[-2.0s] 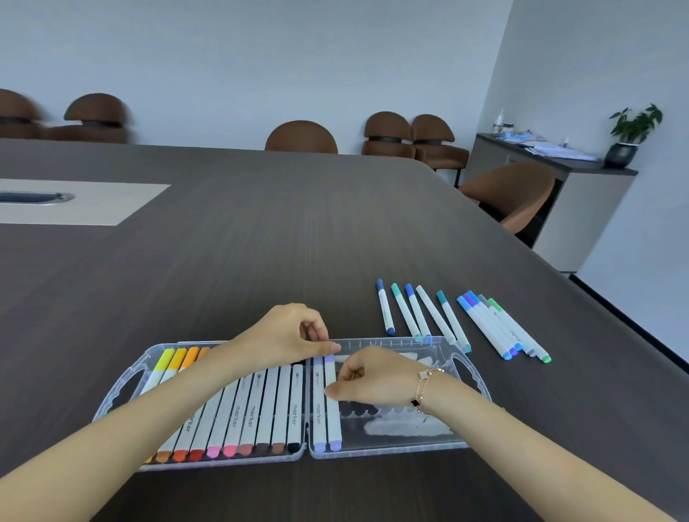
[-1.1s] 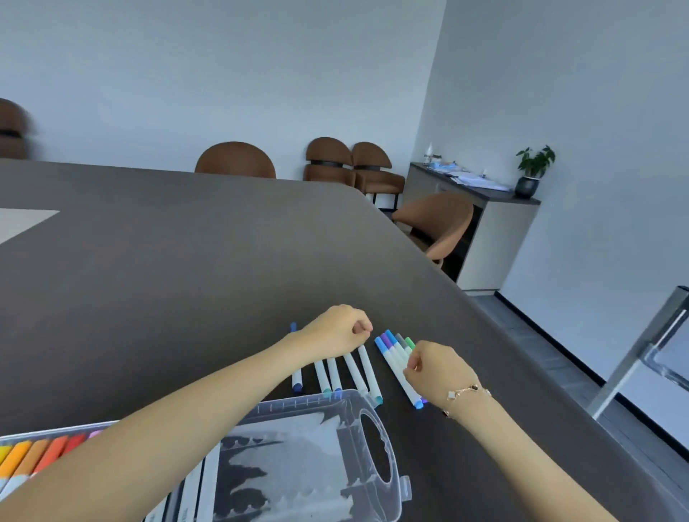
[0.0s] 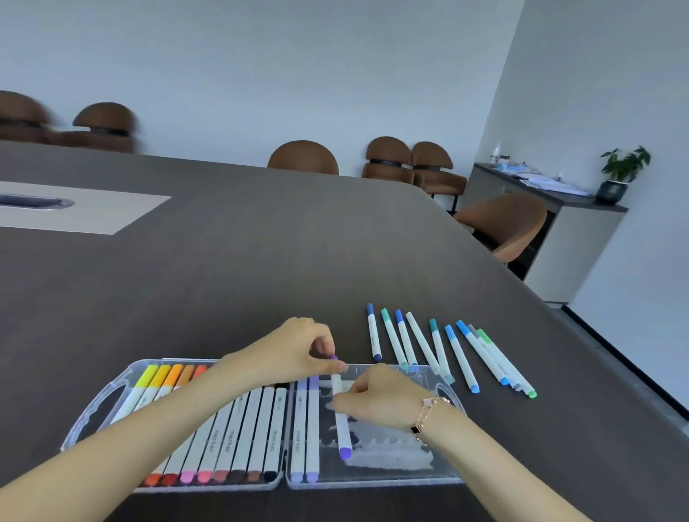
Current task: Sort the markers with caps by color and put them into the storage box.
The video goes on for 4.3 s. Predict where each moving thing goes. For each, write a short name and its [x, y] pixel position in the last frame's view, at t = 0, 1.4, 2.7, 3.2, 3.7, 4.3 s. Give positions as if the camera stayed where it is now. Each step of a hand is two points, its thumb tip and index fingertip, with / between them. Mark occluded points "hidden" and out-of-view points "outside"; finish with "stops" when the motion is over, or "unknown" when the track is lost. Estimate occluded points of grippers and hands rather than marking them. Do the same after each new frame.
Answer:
purple-capped marker: [340, 409] [326, 422] stops
light blue-capped marker: [462, 358] hidden [343, 427] [342, 432] [339, 423] [339, 423]
sky blue-capped marker: [482, 352] [482, 352] [482, 352] [482, 352] [482, 352] [470, 339]
left hand: [349, 365]/[336, 358] [388, 300]/[392, 302] [356, 369]/[350, 367] [353, 378]/[350, 373] [410, 318]/[415, 319] [453, 312]/[449, 313]
right hand: [335, 401]/[369, 403] [429, 330]/[439, 335] [334, 395]/[363, 418] [328, 400]/[357, 425] [442, 338]/[457, 350] [471, 344]/[484, 351]

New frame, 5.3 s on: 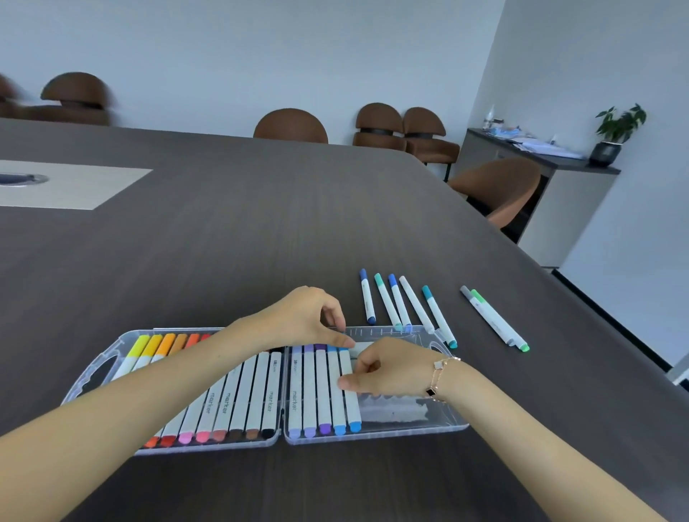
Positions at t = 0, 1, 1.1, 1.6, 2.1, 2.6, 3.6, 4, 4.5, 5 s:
royal blue-capped marker: [399, 302] [399, 302] [399, 302] [399, 302] [404, 291] [370, 329] [359, 383] stops
navy-capped marker: [367, 297] [367, 297] [367, 297] [367, 297] [367, 297] [367, 297] [367, 297] [366, 300] [368, 302] [374, 372]
left hand: [358, 342]/[347, 331] [373, 267]/[374, 267] [375, 270]/[376, 272] [369, 262]/[373, 259] [389, 266]/[388, 268] [374, 286]/[367, 282] [355, 292]/[358, 288] [367, 267]/[370, 268] [365, 257]/[369, 254] [377, 327]/[378, 315]
right hand: [336, 374]/[352, 389] [383, 297]/[397, 302] [381, 297]/[395, 304] [397, 293]/[408, 289] [403, 293]/[416, 303] [362, 320]/[386, 339] [364, 322]/[382, 346] [358, 292]/[374, 297] [359, 295]/[377, 310] [359, 366]/[386, 384]

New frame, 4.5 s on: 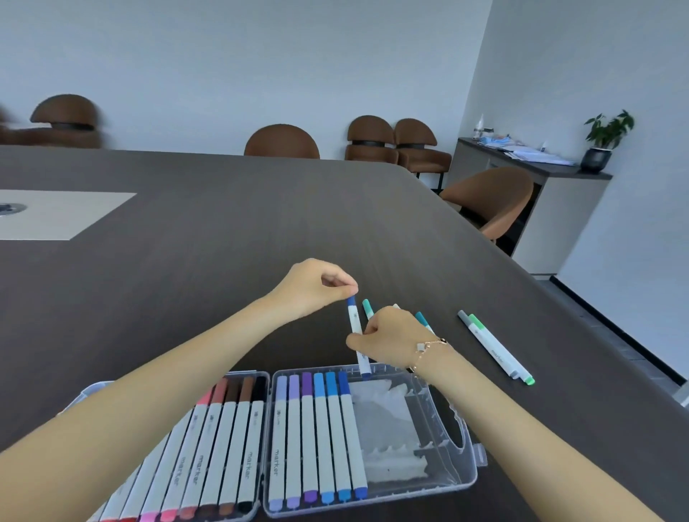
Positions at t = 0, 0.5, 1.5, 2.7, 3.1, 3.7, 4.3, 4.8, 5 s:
navy-capped marker: [358, 336] [366, 418] [362, 429] stops
green-capped marker: [502, 350] [502, 350] [502, 350] [382, 402] [378, 418] [375, 428] stops
mint-capped marker: [369, 311] [369, 311] [369, 311] [369, 311] [369, 311] [369, 311] [377, 328] [418, 350] [412, 351]
left hand: [355, 287]/[358, 283] [368, 366]/[370, 350] [389, 331]/[397, 321] [380, 365]/[368, 355] [379, 372]/[372, 362] [385, 355]/[379, 330] [377, 295]/[374, 294] [375, 302]/[372, 302] [387, 309]/[384, 309]
right hand: [348, 330]/[368, 347] [349, 413]/[379, 435] [403, 357]/[429, 380] [380, 401]/[406, 420] [365, 414]/[390, 429] [363, 385]/[393, 396] [369, 328]/[385, 330] [398, 333]/[425, 341] [399, 343]/[421, 346]

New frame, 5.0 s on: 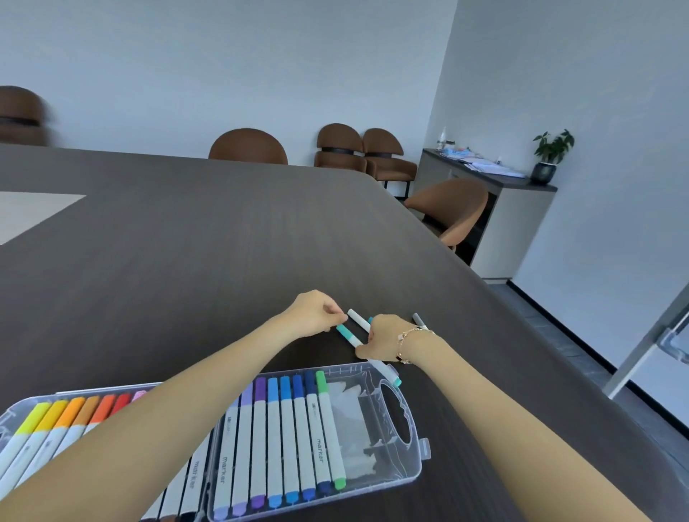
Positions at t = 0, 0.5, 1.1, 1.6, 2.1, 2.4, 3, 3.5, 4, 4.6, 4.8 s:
mint-capped marker: [368, 355] [360, 325] [346, 425] [345, 437] stops
teal-capped marker: [397, 349] [397, 349] [397, 349] [397, 349] [397, 349] [400, 335] [364, 425] [357, 443] [357, 431] stops
white-capped marker: [361, 321] [361, 321] [361, 321] [361, 321] [361, 321] [361, 321] [361, 321] [361, 321] [374, 329] [376, 377] [376, 426]
left hand: [345, 314]/[343, 314] [340, 280]/[336, 278] [344, 374]/[344, 363] [344, 380]/[343, 367] [348, 309]/[354, 309] [373, 313]/[372, 312] [367, 371]/[360, 357] [361, 383]/[354, 370] [347, 303]/[343, 295] [372, 335]/[364, 326] [375, 375]/[366, 363]
right hand: [356, 347]/[376, 350] [346, 311]/[357, 312] [333, 397]/[361, 416] [322, 413]/[349, 414] [397, 334]/[405, 342] [401, 335]/[407, 341] [353, 400]/[379, 414] [340, 416]/[374, 431] [380, 330]/[390, 324] [366, 361]/[378, 377] [363, 403]/[385, 422]

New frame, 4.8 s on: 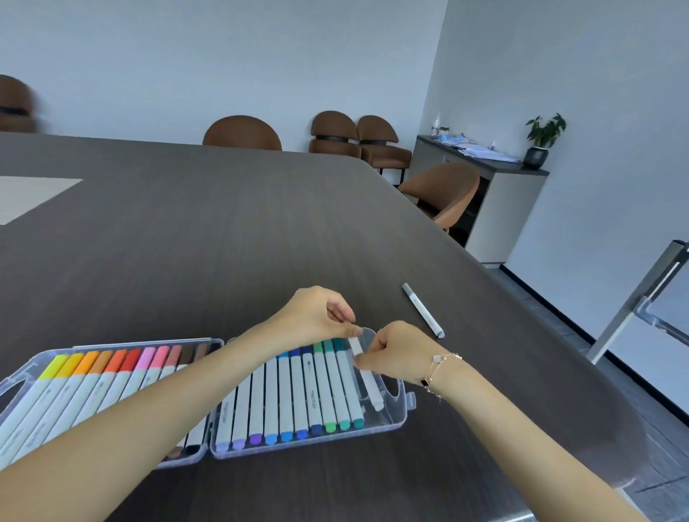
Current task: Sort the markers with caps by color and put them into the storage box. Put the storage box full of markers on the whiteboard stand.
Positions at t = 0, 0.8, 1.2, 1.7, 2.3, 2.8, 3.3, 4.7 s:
clear plastic marker storage box: [214, 397] [214, 397] [214, 397] [214, 397] [214, 397] [214, 397] [214, 397] [257, 311]
purple-capped marker: [257, 401] [257, 401] [257, 401] [257, 401] [257, 401] [257, 401] [257, 401] [268, 329]
light blue-capped marker: [271, 399] [271, 399] [271, 399] [271, 399] [271, 399] [271, 399] [271, 399] [278, 320]
sky blue-capped marker: [285, 397] [285, 397] [285, 397] [285, 397] [285, 397] [285, 397] [285, 397] [289, 312]
royal blue-capped marker: [299, 394] [299, 394] [299, 394] [299, 394] [299, 394] [299, 394] [299, 394] [296, 306]
navy-capped marker: [312, 391] [312, 391] [312, 391] [312, 391] [312, 391] [312, 391] [312, 391] [306, 299]
green-capped marker: [324, 387] [324, 387] [324, 387] [324, 387] [324, 387] [324, 387] [324, 387] [316, 292]
mint-capped marker: [336, 385] [336, 385] [336, 385] [336, 385] [336, 385] [336, 385] [336, 385] [324, 286]
teal-capped marker: [349, 383] [349, 383] [349, 383] [349, 383] [349, 383] [349, 383] [349, 383] [332, 280]
white-capped marker: [366, 372] [362, 381] [360, 373] [360, 373] [360, 373] [360, 373] [360, 373] [340, 273]
gray-capped marker: [423, 310] [423, 310] [428, 293] [408, 298] [379, 384] [382, 380] [375, 360] [334, 273]
left hand: [365, 330]/[357, 321] [361, 338]/[359, 330] [377, 279]/[379, 278] [394, 278]/[386, 274] [374, 341]/[364, 325] [374, 336]/[363, 322] [360, 320]/[357, 308] [85, 207]/[122, 230]
right hand: [354, 354]/[374, 369] [345, 356]/[363, 356] [421, 294]/[433, 296] [394, 298]/[404, 312] [362, 353]/[382, 365] [354, 358]/[385, 377] [353, 344]/[383, 359] [384, 238]/[379, 251]

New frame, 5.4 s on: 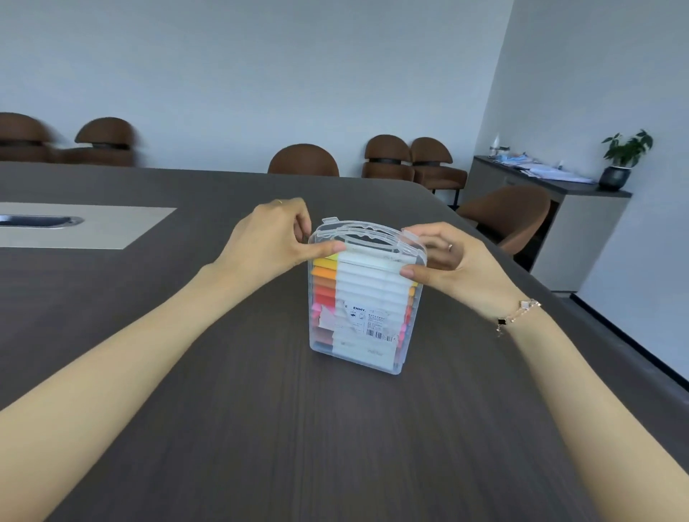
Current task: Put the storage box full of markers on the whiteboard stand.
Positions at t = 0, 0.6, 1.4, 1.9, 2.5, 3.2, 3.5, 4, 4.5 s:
clear plastic marker storage box: [364, 299] [365, 291] [366, 286] [369, 286] [634, 326] hidden outside outside outside
left hand: [345, 245]/[305, 235] [343, 246]/[336, 219] [340, 240]/[339, 210] [338, 269]/[342, 210] [582, 288]/[615, 210] outside outside outside outside
right hand: [401, 273]/[402, 236] [402, 260]/[403, 234] [406, 249]/[402, 226] [407, 272]/[411, 220] outside unknown

